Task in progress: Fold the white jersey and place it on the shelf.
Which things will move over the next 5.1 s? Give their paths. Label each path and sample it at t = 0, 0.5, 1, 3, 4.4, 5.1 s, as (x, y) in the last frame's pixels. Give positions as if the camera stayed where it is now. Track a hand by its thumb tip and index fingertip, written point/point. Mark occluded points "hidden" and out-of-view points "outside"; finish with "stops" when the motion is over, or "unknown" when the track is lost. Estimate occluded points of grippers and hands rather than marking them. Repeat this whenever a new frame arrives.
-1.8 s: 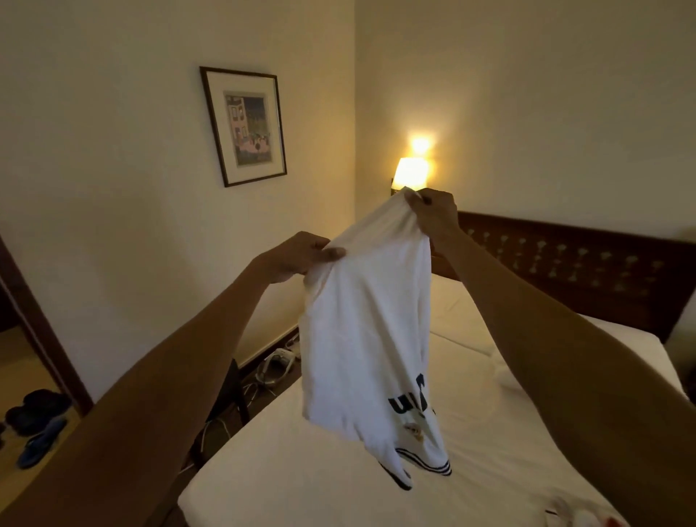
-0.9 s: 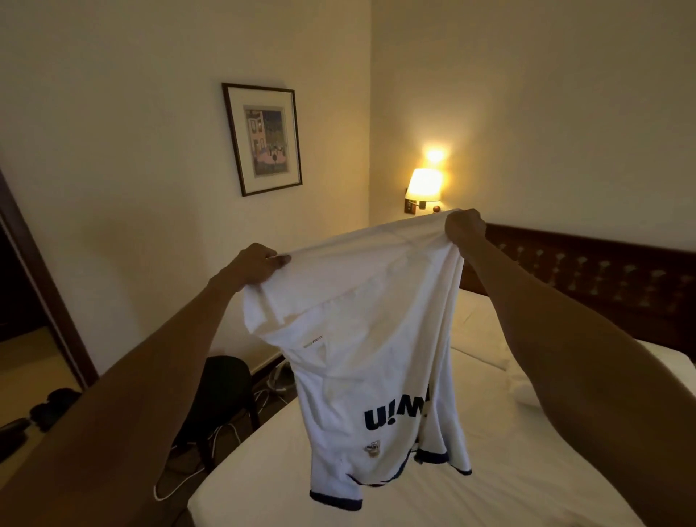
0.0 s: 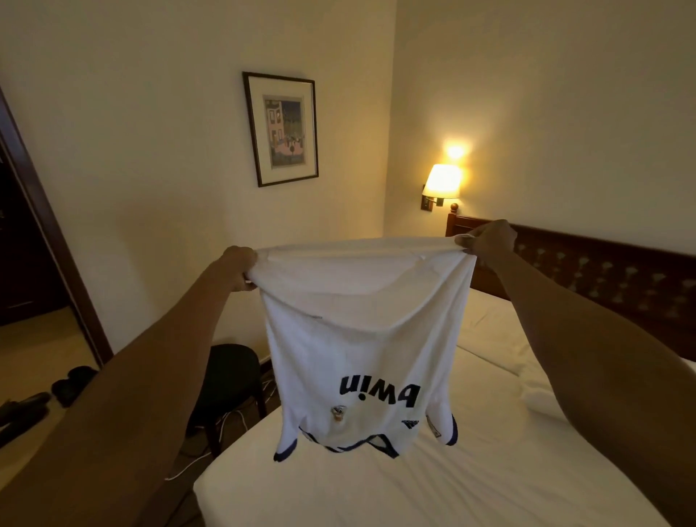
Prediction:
white football jersey with navy trim: (364, 342) (361, 357) (363, 363) (309, 357) (364, 473) (380, 514)
left hand: (254, 259)/(259, 261) (239, 278)/(245, 275) (234, 267)/(247, 261) (196, 276)/(194, 279) outside outside
right hand: (456, 238)/(469, 241) (479, 251)/(491, 252) (481, 249)/(498, 260) (384, 254)/(392, 250) (461, 460)/(463, 470) (496, 523)/(504, 523)

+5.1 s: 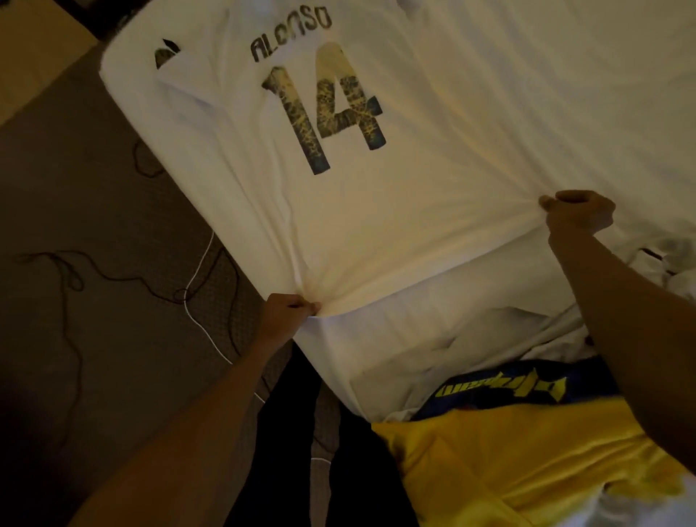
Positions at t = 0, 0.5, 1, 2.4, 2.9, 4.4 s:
white football jersey with navy trim: (359, 152) (377, 186) (363, 187) (314, 137) (316, 149) (343, 167)
left hand: (317, 307)/(305, 326) (361, 368)/(354, 370) (293, 235)/(299, 241) (160, 80)/(159, 88) (150, 142)/(150, 138) (222, 171)/(214, 162)
right hand: (541, 195)/(556, 197) (544, 244)/(554, 240) (408, 240)/(413, 236) (201, 148)/(207, 158) (155, 179)/(156, 199) (335, 337)/(353, 346)

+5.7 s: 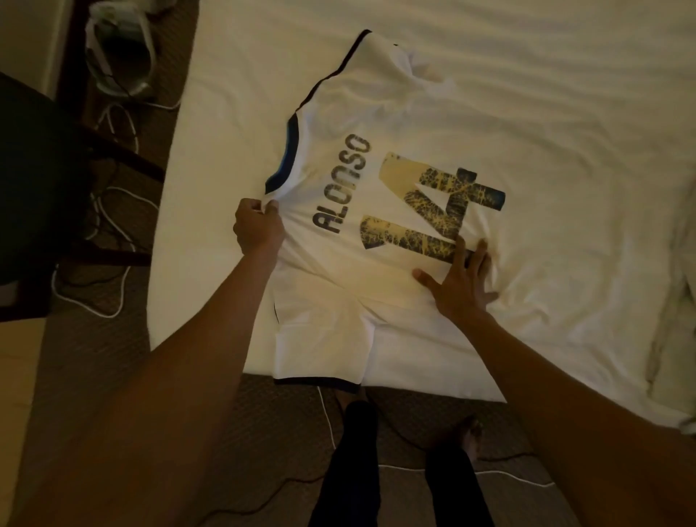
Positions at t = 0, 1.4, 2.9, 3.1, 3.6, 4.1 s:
white football jersey with navy trim: (462, 217) (467, 214) (476, 239) (476, 240) (482, 246) (487, 214)
left hand: (269, 200)/(262, 206) (304, 184)/(285, 183) (318, 375)/(312, 377) (319, 380)/(318, 377) (295, 365)/(269, 364) (330, 131)/(305, 135)
right hand: (414, 270)/(462, 238) (424, 280)/(472, 244) (591, 376)/(563, 377) (594, 365)/(561, 367) (637, 383)/(625, 382) (685, 291)/(665, 301)

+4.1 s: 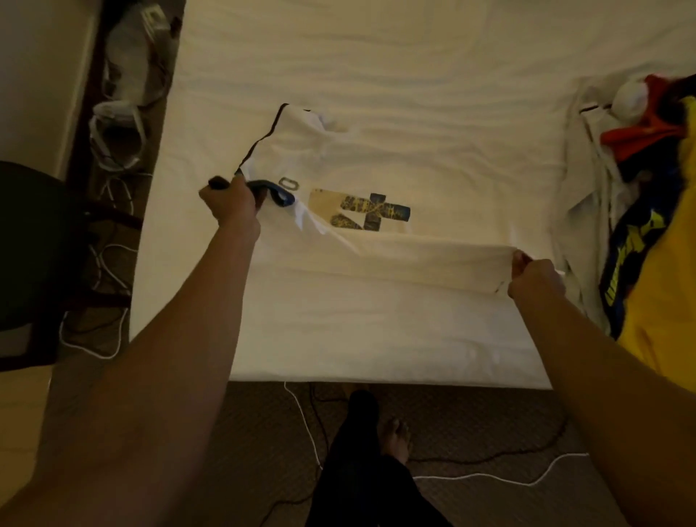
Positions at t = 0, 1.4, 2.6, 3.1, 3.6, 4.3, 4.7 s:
white football jersey with navy trim: (381, 223) (363, 209) (378, 212) (378, 212) (378, 212) (375, 207) (366, 189)
left hand: (241, 177)/(226, 182) (235, 242)/(226, 239) (417, 252)/(412, 223) (455, 259)/(455, 232) (447, 251)/(442, 230) (257, 223)/(244, 208) (253, 227)/(244, 223)
right hand: (533, 262)/(529, 273) (316, 260)/(332, 256) (496, 258)/(513, 238) (484, 255)/(503, 234) (483, 246)/(491, 228) (278, 190)/(257, 169) (291, 189)/(289, 178)

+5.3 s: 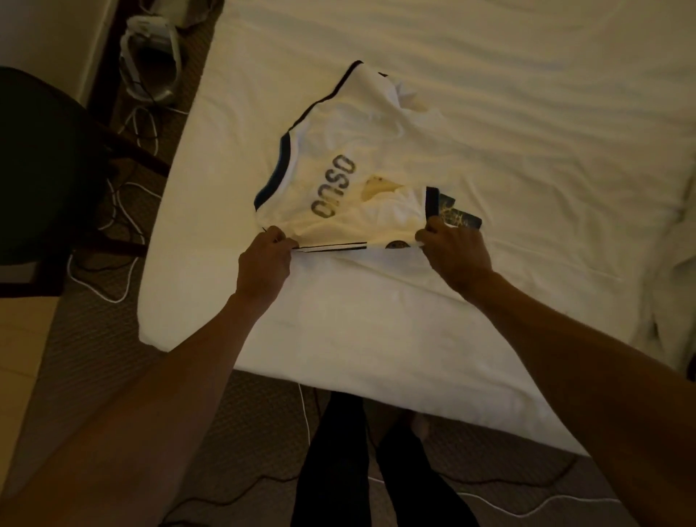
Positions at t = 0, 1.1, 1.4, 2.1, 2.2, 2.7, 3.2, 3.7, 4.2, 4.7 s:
white football jersey with navy trim: (446, 212) (440, 219) (439, 216) (440, 220) (440, 220) (440, 220) (440, 220) (432, 225) (437, 211) (438, 211)
left hand: (283, 255)/(290, 247) (268, 238)/(273, 229) (303, 220)/(300, 222) (356, 235)/(353, 207) (355, 240)/(353, 209) (338, 223)/(332, 199) (437, 110)/(435, 102) (394, 105)/(379, 83) (384, 29)/(373, 28) (387, 33)/(353, 56)
right hand: (440, 256)/(435, 249) (423, 276)/(419, 258) (375, 222)/(373, 195) (385, 236)/(398, 208) (392, 241)/(411, 211) (416, 238)/(428, 223) (536, 187)/(548, 179) (524, 153)/(546, 130) (539, 118)/(543, 131) (487, 87)/(490, 90)

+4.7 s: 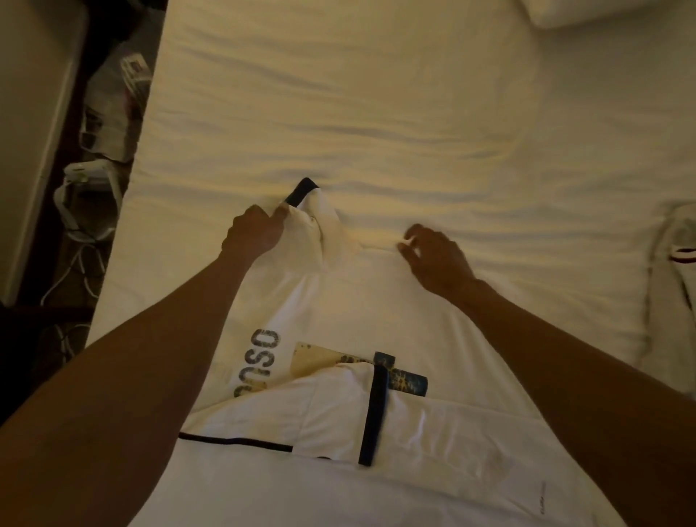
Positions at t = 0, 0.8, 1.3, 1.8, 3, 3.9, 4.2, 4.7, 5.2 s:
white football jersey with navy trim: (381, 364) (375, 357) (375, 355) (380, 355) (383, 422) (368, 404) (376, 412) (385, 401) (426, 435)
left hand: (287, 203)/(262, 219) (283, 193)/(285, 205) (288, 174)/(283, 159) (341, 210)/(336, 187) (270, 425)/(266, 413) (224, 318)/(201, 303) (352, 333)/(352, 318) (539, 366)/(523, 332) (517, 368)/(519, 351)
right hand: (401, 244)/(407, 240) (343, 179)/(351, 190) (371, 161)/(380, 164) (415, 243)/(434, 249) (454, 394)/(452, 389) (343, 366)/(354, 392) (483, 348)/(487, 369) (582, 344)/(568, 302) (611, 358)/(614, 343)

